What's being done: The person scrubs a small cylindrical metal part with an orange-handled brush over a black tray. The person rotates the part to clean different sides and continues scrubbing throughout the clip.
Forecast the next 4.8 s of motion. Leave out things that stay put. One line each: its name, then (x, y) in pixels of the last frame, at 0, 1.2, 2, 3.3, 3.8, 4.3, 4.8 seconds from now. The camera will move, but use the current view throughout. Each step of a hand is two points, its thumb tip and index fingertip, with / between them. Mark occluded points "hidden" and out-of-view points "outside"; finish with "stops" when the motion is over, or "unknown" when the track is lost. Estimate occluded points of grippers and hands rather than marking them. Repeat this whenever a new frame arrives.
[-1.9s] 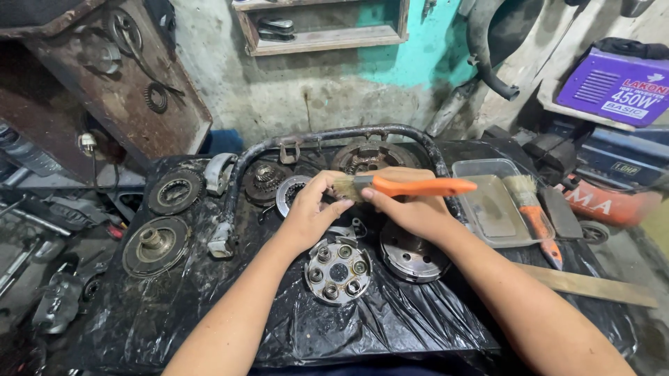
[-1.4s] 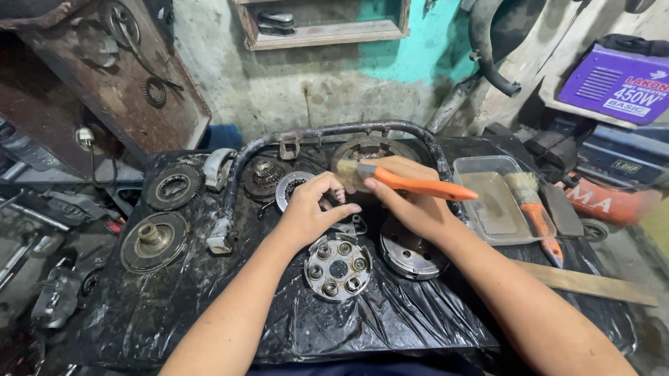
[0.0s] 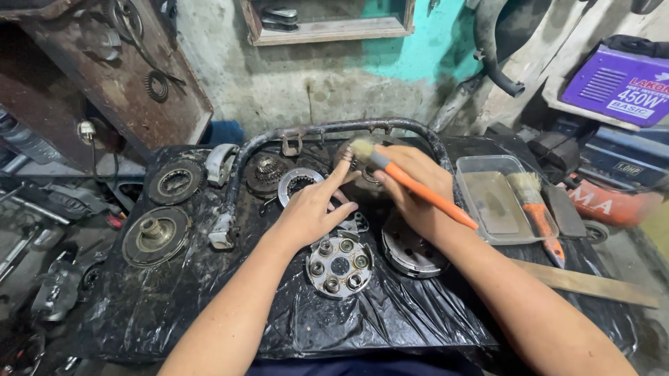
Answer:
orange-handled paint brush: (408, 182) (410, 181) (370, 215) (367, 223) (363, 223) (367, 218) (378, 205)
small metal coil spring: (350, 160) (343, 175) (317, 191) (322, 188) (320, 189) stops
left hand: (355, 209)/(353, 153) (344, 183)/(343, 186) (309, 160)/(341, 177) (306, 162)/(343, 181) (299, 156)/(327, 194) (289, 157)/(345, 178) (297, 157)/(343, 180)
right hand: (377, 172)/(375, 155) (375, 168)/(374, 150) (348, 207)/(343, 182) (340, 220)/(327, 198) (336, 219)/(323, 200) (339, 212)/(329, 195) (351, 199)/(346, 183)

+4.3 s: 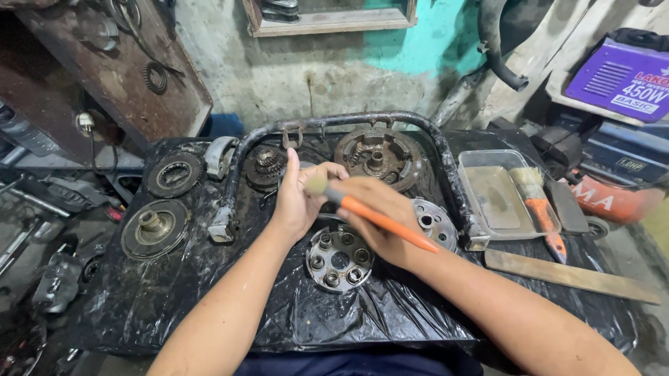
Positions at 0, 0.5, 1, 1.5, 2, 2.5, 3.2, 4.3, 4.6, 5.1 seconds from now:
orange-handled paint brush: (368, 214) (379, 201) (373, 205) (377, 204) (375, 204) (375, 205) (379, 202) (377, 210) (384, 203) (381, 210)
small metal coil spring: (319, 185) (317, 186) (319, 184) (322, 186) (318, 187) hidden hidden hidden (352, 166) (347, 163)
left hand: (289, 151)/(345, 173) (297, 152)/(344, 175) (303, 153)/(341, 177) (302, 155)/(347, 174) (298, 154)/(350, 171) (296, 150)/(350, 166) (294, 153)/(348, 159) (301, 156)/(357, 162) stops
right hand: (340, 208)/(329, 191) (352, 195)/(347, 178) (352, 197)/(347, 178) (355, 194)/(350, 176) (353, 195)/(350, 176) (351, 196)/(346, 181) (363, 187)/(360, 164) (359, 194)/(350, 173) (373, 186)/(365, 165) (365, 193)/(359, 170)

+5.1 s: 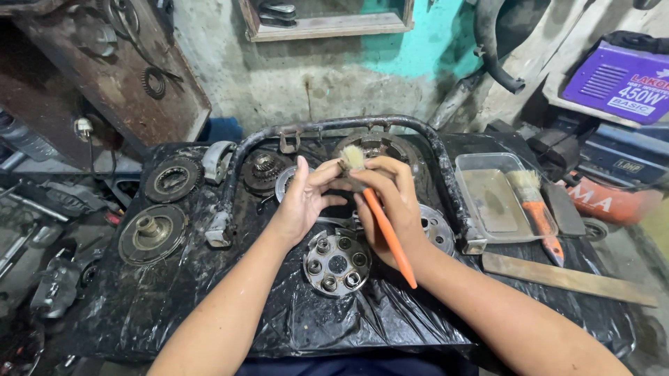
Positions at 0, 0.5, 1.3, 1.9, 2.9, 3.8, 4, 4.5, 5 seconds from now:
orange-handled paint brush: (377, 212) (378, 208) (377, 209) (375, 213) (385, 211) (388, 204) (361, 230) (362, 225) (353, 235)
left hand: (299, 159)/(352, 163) (301, 159)/(353, 162) (297, 157)/(353, 166) (302, 159)/(358, 169) (290, 158)/(353, 166) (286, 155)/(348, 164) stops
right hand: (361, 195)/(355, 172) (361, 191)/(355, 170) (360, 193)/(353, 173) (361, 196)/(352, 179) (367, 194)/(367, 176) (373, 188)/(367, 175) (335, 222)/(322, 214) (347, 202)/(340, 192) (330, 228)/(317, 218)

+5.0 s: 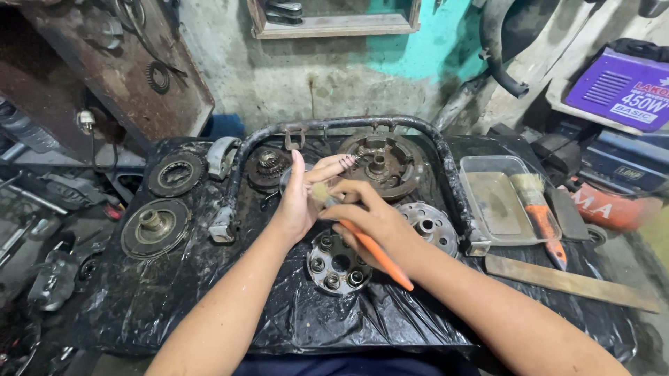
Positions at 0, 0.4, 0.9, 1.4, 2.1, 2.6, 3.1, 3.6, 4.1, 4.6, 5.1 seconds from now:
orange-handled paint brush: (359, 234) (366, 221) (364, 228) (365, 222) (384, 202) (514, 144) (510, 151) (514, 114) (359, 109) (333, 124) (377, 129)
small metal coil spring: (350, 161) (349, 160) (349, 161) (349, 159) (350, 161) (335, 175) (338, 168) (329, 181) (321, 186) (325, 183) (328, 181)
left hand: (292, 151)/(352, 160) (293, 155)/(351, 163) (295, 153)/(352, 160) (292, 152)/(351, 160) (296, 154)/(353, 162) (320, 160)/(341, 178) (341, 182)/(338, 173) (327, 168)/(350, 180) (304, 157)/(341, 181) (319, 159)/(362, 174) (318, 158)/(352, 166)
right hand: (335, 226)/(323, 216) (342, 208)/(333, 198) (339, 215)/(329, 199) (342, 213)/(330, 196) (367, 187)/(366, 172) (483, 127)/(457, 136) (491, 158)/(503, 169) (498, 108)/(483, 117) (346, 115)/(336, 141) (310, 123)/(314, 154) (349, 120)/(335, 140)

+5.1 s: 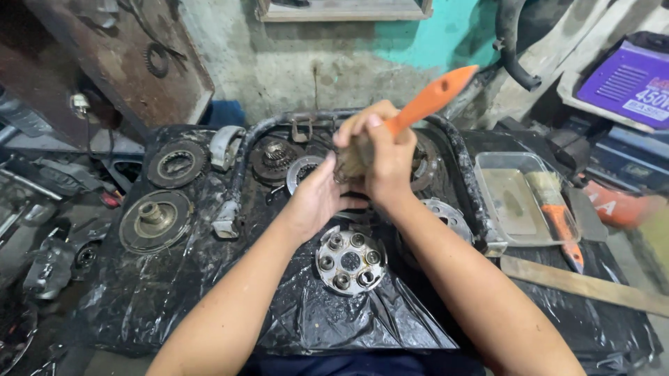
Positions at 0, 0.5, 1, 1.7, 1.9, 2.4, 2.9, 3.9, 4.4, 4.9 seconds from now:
orange-handled paint brush: (398, 123) (381, 131) (375, 137) (368, 141) (382, 139) (365, 148) (378, 144) (367, 150) (368, 155) (356, 160)
small metal coil spring: (340, 175) (322, 162) (328, 125) (329, 123) (329, 122) (330, 124) (330, 126) (297, 108) (296, 114) (290, 111)
left hand: (330, 151)/(364, 161) (307, 140)/(346, 139) (286, 139)/(331, 126) (294, 139)/(331, 122) (301, 141)/(332, 123) (301, 142)/(331, 122) (298, 142)/(332, 126) (332, 156)/(296, 110) (334, 157)/(291, 109) (305, 140)/(288, 116)
right hand: (369, 113)/(352, 134) (355, 120)/(338, 119) (347, 120)/(345, 94) (339, 125)/(335, 109) (357, 118)/(352, 101) (335, 130)/(331, 110) (354, 122)/(353, 104) (352, 127)/(328, 167) (355, 130)/(334, 166) (333, 153)/(323, 177)

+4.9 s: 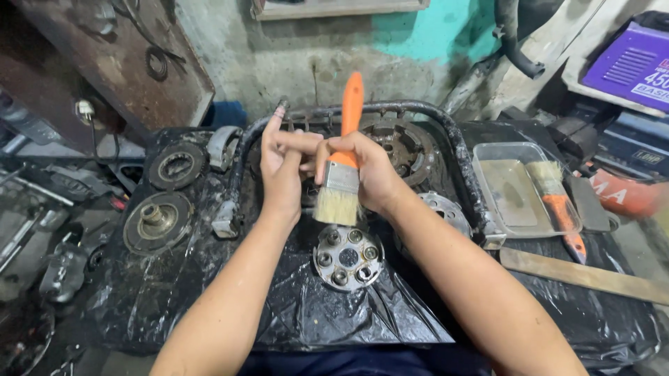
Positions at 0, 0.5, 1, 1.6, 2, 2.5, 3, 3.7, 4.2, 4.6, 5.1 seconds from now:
orange-handled paint brush: (345, 154) (346, 153) (380, 129) (344, 146) (358, 148) (341, 151) (337, 159) (339, 157) (350, 149) (364, 137) (349, 147)
small metal coil spring: (282, 108) (264, 104) (298, 112) (296, 113) (295, 114) hidden hidden hidden (319, 123) (307, 138) (292, 156)
left hand: (298, 136)/(280, 113) (302, 137)/(262, 112) (289, 135)/(295, 111) (285, 136)/(305, 117) (281, 133)/(300, 112) (291, 138)/(313, 119) (297, 143)/(309, 124) (302, 143)/(315, 122) (300, 141)/(320, 121) (278, 137)/(314, 132) (267, 131)/(314, 133)
right hand: (322, 148)/(313, 171) (323, 159)/(317, 181) (359, 114)/(335, 103) (317, 133)/(309, 114) (333, 129)/(324, 110) (320, 131)/(316, 109) (310, 142)/(304, 121) (316, 139)/(309, 118) (333, 121)/(330, 101) (338, 124)/(321, 116) (322, 135)/(309, 121)

